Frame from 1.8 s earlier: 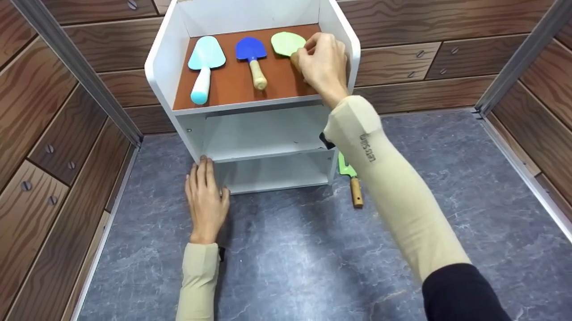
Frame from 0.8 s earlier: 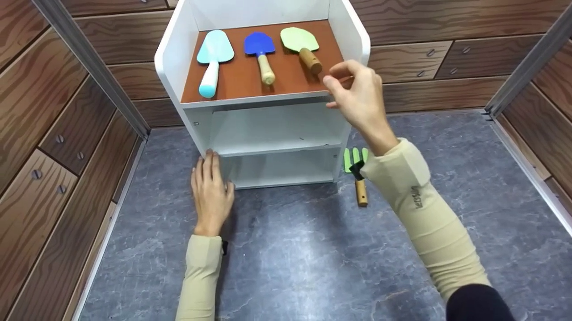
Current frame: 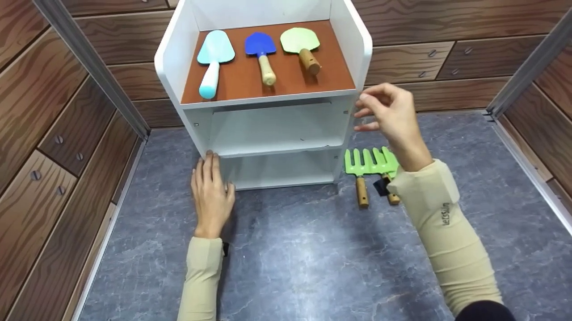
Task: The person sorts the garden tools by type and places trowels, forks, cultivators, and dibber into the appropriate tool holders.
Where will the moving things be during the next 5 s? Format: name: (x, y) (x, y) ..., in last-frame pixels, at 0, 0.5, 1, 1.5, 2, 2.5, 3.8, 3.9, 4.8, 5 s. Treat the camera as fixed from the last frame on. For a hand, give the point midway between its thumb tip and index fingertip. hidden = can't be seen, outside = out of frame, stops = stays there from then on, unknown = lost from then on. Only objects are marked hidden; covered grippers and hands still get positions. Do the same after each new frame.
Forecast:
right hand: (365, 103) (377, 126) (383, 137) (387, 148) (387, 161) (382, 170) (370, 184) stops

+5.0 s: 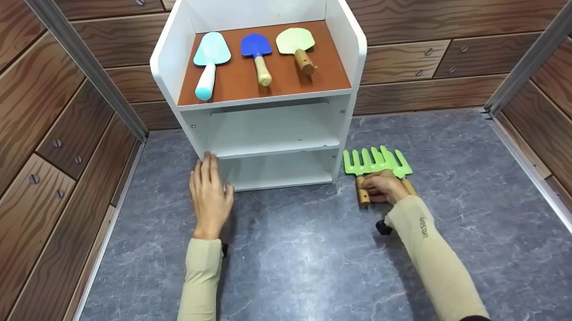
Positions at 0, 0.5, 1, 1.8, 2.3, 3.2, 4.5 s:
right hand: (368, 187) (368, 185) (369, 182) (372, 185) (371, 188) (373, 195) (375, 197)

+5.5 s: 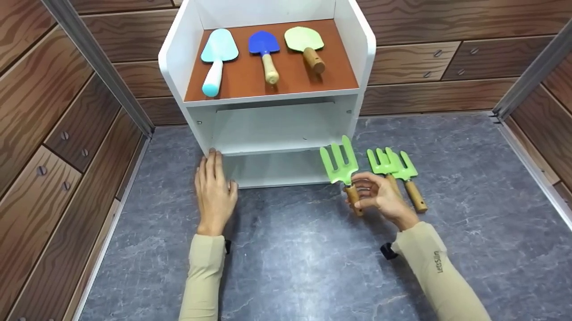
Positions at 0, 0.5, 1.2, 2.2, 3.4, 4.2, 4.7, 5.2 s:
green garden fork with wooden handle: (346, 180) (334, 174) (320, 168) (297, 162) (267, 149) (242, 135) (233, 129) (227, 127)
right hand: (358, 197) (347, 189) (334, 183) (314, 177) (286, 162) (257, 149) (246, 152) (251, 157)

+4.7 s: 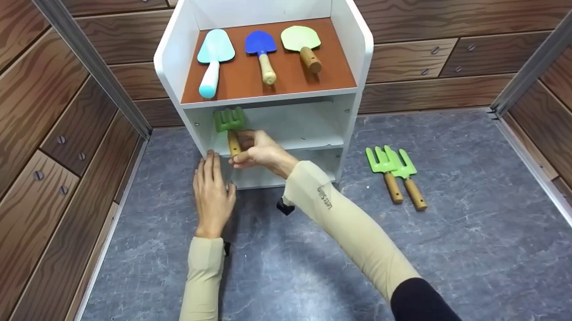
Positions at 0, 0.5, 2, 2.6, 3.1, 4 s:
right hand: (245, 153) (249, 158) (323, 167) (356, 167) (373, 170) (393, 174)

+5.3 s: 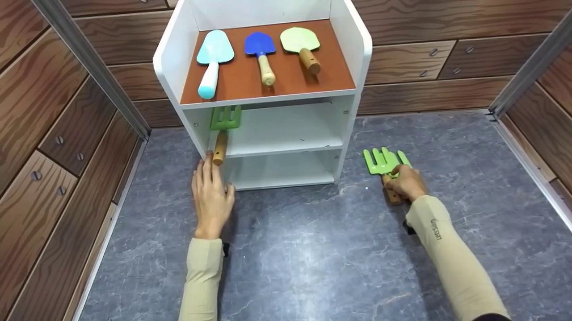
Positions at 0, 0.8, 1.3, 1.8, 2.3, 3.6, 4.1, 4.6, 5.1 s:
green garden fork with wooden handle: (383, 173) (382, 173) (383, 175) (381, 176) (381, 171) (375, 169) (374, 171) (371, 173) (368, 176)
right hand: (395, 184) (392, 186) (392, 183) (392, 186) (392, 182) (386, 184) (386, 188) stops

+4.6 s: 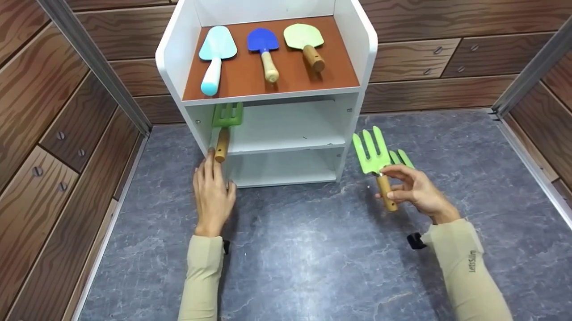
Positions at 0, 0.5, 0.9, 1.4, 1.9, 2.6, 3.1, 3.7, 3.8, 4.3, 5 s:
green garden fork with wooden handle: (378, 172) (376, 174) (366, 176) (347, 171) (333, 157) (309, 146) (292, 138) (279, 130) (276, 129) (270, 126) (263, 123)
right hand: (389, 188) (387, 190) (377, 191) (361, 186) (347, 174) (322, 161) (306, 151) (291, 142) (288, 141) (279, 142) (277, 147)

